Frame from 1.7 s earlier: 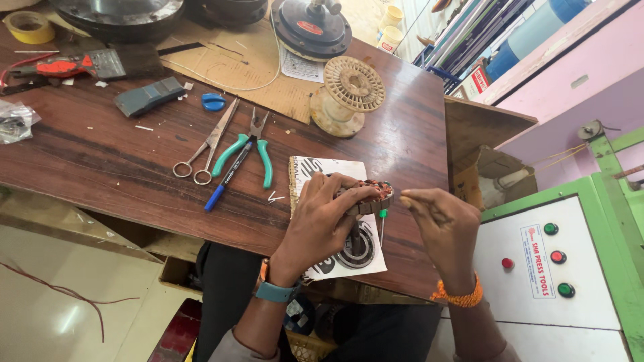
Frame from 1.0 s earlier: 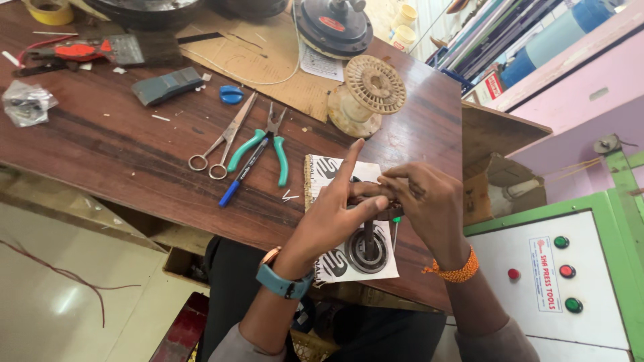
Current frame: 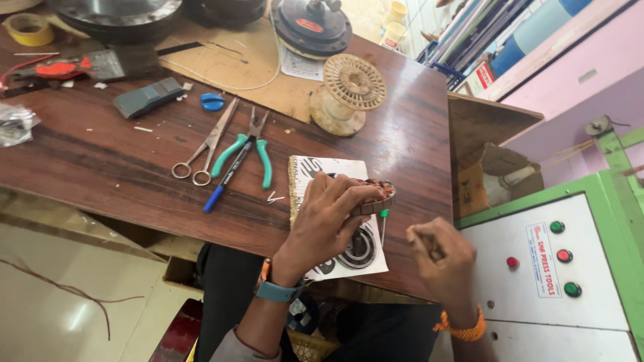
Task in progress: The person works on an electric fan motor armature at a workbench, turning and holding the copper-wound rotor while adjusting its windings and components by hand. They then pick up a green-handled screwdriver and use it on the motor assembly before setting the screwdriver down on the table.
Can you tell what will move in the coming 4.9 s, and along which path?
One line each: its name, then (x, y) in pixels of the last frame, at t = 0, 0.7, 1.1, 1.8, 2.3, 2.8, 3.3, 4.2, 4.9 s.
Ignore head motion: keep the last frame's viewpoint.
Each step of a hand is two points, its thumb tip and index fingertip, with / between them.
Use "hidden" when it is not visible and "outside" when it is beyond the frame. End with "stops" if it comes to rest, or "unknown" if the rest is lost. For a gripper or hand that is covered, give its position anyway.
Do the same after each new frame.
left hand: (368, 218)/(379, 191) (367, 221)/(374, 197) (381, 220)/(373, 199) (366, 219)/(369, 194) (359, 197)/(319, 137) (355, 199)/(337, 147) (350, 202)/(351, 174) (368, 215)/(367, 193) (372, 217)/(368, 196)
right hand: (411, 233)/(414, 232) (405, 199)/(406, 193) (407, 265)/(402, 257) (399, 178)/(400, 174) (364, 175)/(367, 169) (361, 210)/(370, 204) (358, 238)/(362, 237) (391, 191)/(396, 185) (399, 199)/(406, 194)

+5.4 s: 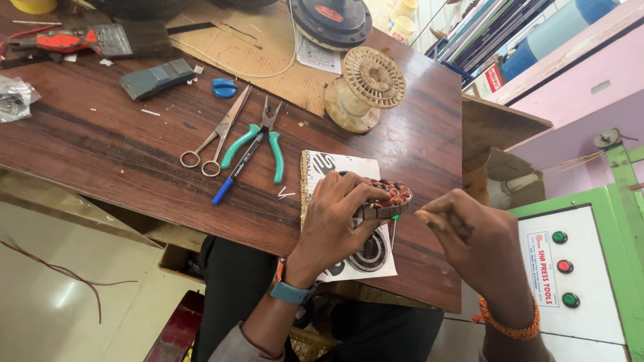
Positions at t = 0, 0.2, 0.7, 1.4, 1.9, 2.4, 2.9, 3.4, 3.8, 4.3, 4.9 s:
left hand: (387, 219)/(384, 197) (390, 219)/(385, 196) (387, 220)/(355, 136) (366, 194)/(373, 180) (380, 233)/(384, 195) (370, 215)/(385, 190) (384, 229)/(366, 149) (368, 196)/(343, 137) (364, 199)/(372, 187) (367, 217)/(388, 187) (382, 234)/(387, 181)
right hand: (420, 212)/(429, 209) (427, 209)/(437, 208) (388, 177)/(396, 173) (370, 229)/(377, 229) (362, 243)/(365, 244) (422, 218)/(427, 218) (390, 183)/(397, 179) (379, 182)/(386, 179) (361, 237)/(368, 238) (414, 236)/(416, 237) (425, 237)/(422, 229)

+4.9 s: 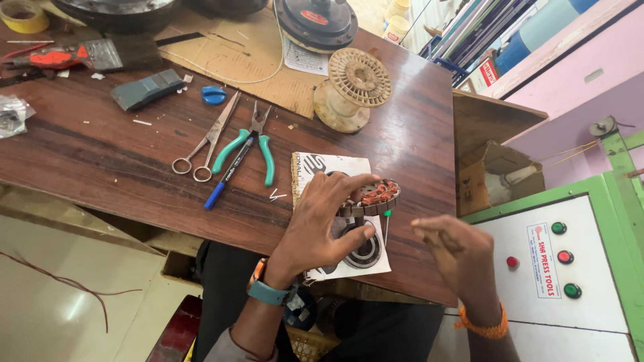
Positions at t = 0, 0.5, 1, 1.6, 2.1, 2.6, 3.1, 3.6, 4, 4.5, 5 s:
left hand: (372, 231)/(375, 179) (367, 217)/(376, 190) (362, 220)/(376, 190) (385, 236)/(383, 195) (357, 210)/(378, 187) (359, 212)/(380, 188) (365, 212)/(381, 191) (367, 193)/(340, 136) (363, 194)/(336, 137) (356, 193)/(365, 181) (372, 216)/(375, 189)
right hand: (419, 233)/(416, 225) (427, 225)/(425, 219) (412, 174)/(410, 168) (395, 276)/(388, 272) (430, 202)/(431, 197) (414, 188)/(415, 183) (431, 212)/(432, 206) (377, 167)/(381, 163) (375, 182)/(373, 178) (354, 236)/(359, 237) (415, 217)/(414, 211)

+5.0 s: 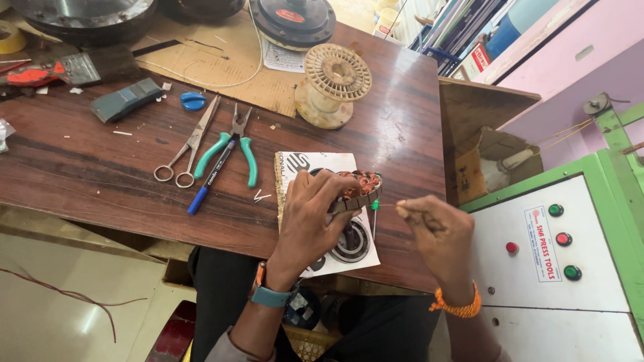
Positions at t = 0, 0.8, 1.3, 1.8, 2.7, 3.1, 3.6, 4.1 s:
left hand: (359, 212)/(358, 185) (346, 186)/(314, 139) (344, 195)/(348, 177) (361, 224)/(356, 179) (355, 209)/(356, 186) (368, 225)/(343, 156) (346, 196)/(343, 156) (360, 223)/(350, 173)
right hand: (404, 210)/(402, 204) (356, 165)/(358, 158) (350, 221)/(356, 221) (354, 245)/(359, 242) (378, 176)/(386, 176) (356, 157)/(365, 153) (355, 207)/(364, 201) (353, 248)/(358, 250)

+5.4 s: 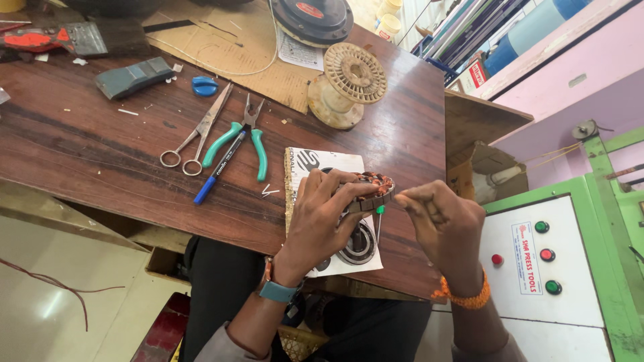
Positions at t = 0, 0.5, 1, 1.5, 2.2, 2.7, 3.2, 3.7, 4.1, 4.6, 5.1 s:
left hand: (365, 216)/(373, 185) (366, 220)/(372, 168) (357, 197)/(331, 136) (347, 197)/(352, 181) (362, 212)/(368, 186) (361, 203)/(364, 185) (362, 209)/(368, 190) (359, 182)/(327, 129) (350, 195)/(340, 142) (348, 194)/(351, 181) (369, 208)/(360, 180)
right hand: (400, 196)/(410, 196) (372, 165)/(383, 163) (356, 169)/(368, 168) (353, 233)/(361, 237) (379, 258)/(384, 262) (427, 182)/(434, 179) (412, 169)/(424, 173) (354, 145)/(371, 144) (362, 188)/(371, 184) (363, 226)/(370, 231) (358, 247)/(363, 253)

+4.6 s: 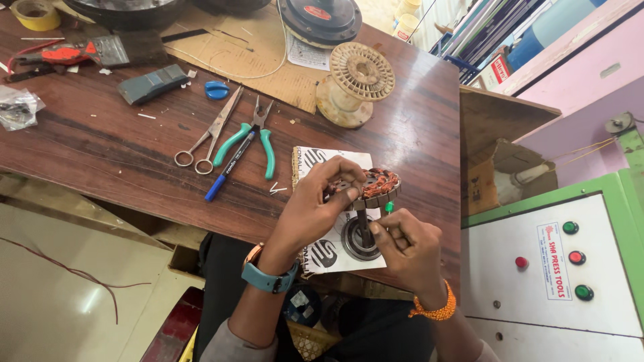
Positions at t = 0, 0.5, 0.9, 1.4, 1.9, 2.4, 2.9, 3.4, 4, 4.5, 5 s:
left hand: (356, 193)/(360, 180) (377, 207)/(367, 178) (367, 208)/(372, 178) (374, 212)/(377, 179) (367, 191)/(337, 135) (362, 192)/(367, 180) (365, 207)/(379, 182) (375, 207)/(382, 191) (388, 229)/(380, 196) (377, 210)/(381, 193) (378, 210)/(383, 194)
right hand: (373, 225)/(380, 230) (370, 246)/(375, 253) (422, 220)/(421, 214) (398, 159)/(404, 160) (376, 175)/(380, 170) (363, 227)/(367, 226) (418, 210)/(419, 208) (404, 185)/(406, 180) (398, 266)/(404, 268) (426, 200)/(428, 195) (410, 187)/(408, 180)

